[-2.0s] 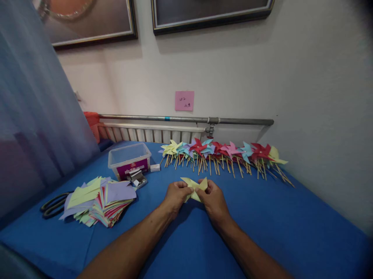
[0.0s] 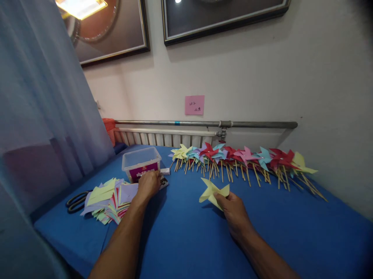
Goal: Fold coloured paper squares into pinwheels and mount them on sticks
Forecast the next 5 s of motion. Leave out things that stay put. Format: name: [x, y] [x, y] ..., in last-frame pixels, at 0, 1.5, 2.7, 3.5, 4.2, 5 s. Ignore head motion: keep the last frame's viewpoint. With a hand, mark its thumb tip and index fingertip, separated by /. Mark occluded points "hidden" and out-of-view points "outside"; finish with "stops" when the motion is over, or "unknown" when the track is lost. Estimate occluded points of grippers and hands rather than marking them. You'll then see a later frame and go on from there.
left hand: [159, 177]/[161, 178] [172, 184]/[173, 187] [177, 188]/[178, 190] [205, 194]/[204, 196] [202, 194]/[205, 197] [201, 194]/[202, 198]
right hand: [212, 190]/[212, 191] [210, 192]/[210, 191] [210, 192]/[209, 193] [210, 192]/[209, 190] [206, 193]/[207, 192] [204, 192]/[206, 193]

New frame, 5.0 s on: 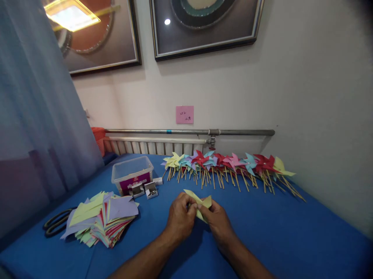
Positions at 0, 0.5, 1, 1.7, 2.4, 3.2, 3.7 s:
left hand: [192, 204]/[194, 208] [192, 205]/[193, 210] [190, 205]/[192, 209] [191, 206]/[192, 210] [194, 200]/[190, 200] [199, 207]/[197, 208] [197, 206]/[194, 208]

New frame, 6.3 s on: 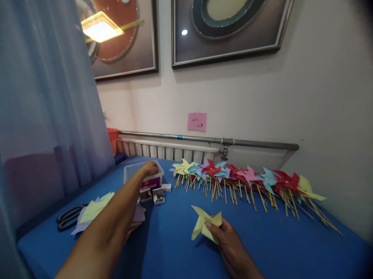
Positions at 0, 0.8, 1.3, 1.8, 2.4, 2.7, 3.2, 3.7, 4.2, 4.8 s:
yellow paper pinwheel: [206, 223] [206, 223] [207, 221] [210, 220] [214, 219] stops
thin wooden stick: hidden hidden [170, 172] [199, 211] hidden hidden hidden hidden hidden hidden
right hand: [205, 219]/[207, 219] [205, 220]/[208, 220] [206, 218]/[206, 215] [209, 217]/[209, 214] [211, 216]/[212, 214] stops

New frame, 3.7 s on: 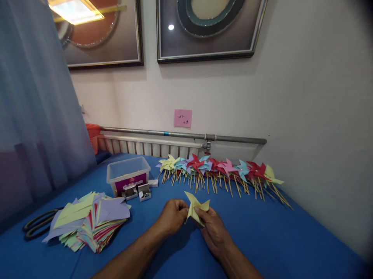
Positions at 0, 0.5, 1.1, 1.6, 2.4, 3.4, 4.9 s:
yellow paper pinwheel: [196, 208] [197, 207] [196, 207] [196, 206] [196, 206] [196, 206] [204, 198]
right hand: [193, 205]/[195, 205] [192, 206]/[195, 205] [193, 205]/[195, 204] [192, 205]/[195, 205] [192, 205]/[195, 205] [194, 205]/[195, 201] [206, 197]/[209, 198]

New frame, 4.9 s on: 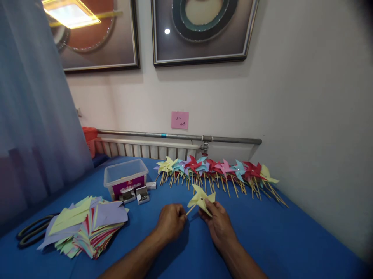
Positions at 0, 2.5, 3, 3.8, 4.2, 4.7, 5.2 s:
yellow paper pinwheel: [202, 199] [236, 169] stops
purple paper square: [111, 213] [111, 213] [111, 213] [109, 212] [111, 209] [108, 207] [151, 196]
left hand: [183, 215]/[185, 218] [193, 208]/[192, 212] [161, 221]/[162, 225] [101, 224]/[104, 227] [100, 216]/[101, 222] [96, 207]/[101, 209] [145, 198]/[141, 200]

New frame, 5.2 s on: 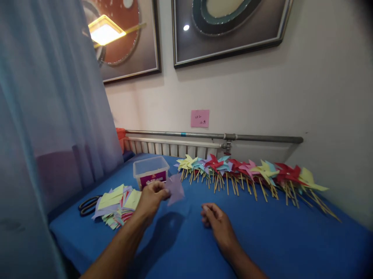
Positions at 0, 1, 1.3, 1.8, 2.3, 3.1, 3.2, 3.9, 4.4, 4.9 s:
purple paper square: [174, 188] [213, 205] [212, 205] [211, 205] [214, 206] [211, 207] [211, 207] [209, 207] [211, 210] [210, 211]
left hand: [168, 190]/[165, 192] [207, 200]/[201, 201] [206, 200]/[200, 201] [203, 197]/[199, 197] [201, 204]/[207, 206] [209, 204]/[204, 206] [209, 204]/[204, 207] [209, 203]/[202, 207] [206, 206]/[202, 209] [208, 207]/[202, 208]
right hand: [203, 204]/[202, 209] [211, 202]/[210, 200] [211, 201]/[209, 201] [211, 201]/[209, 201] [213, 200]/[209, 202] [208, 203]/[207, 203] [208, 203]/[207, 203] [210, 202]/[207, 203] [216, 197]/[214, 203] [210, 201]/[212, 202]

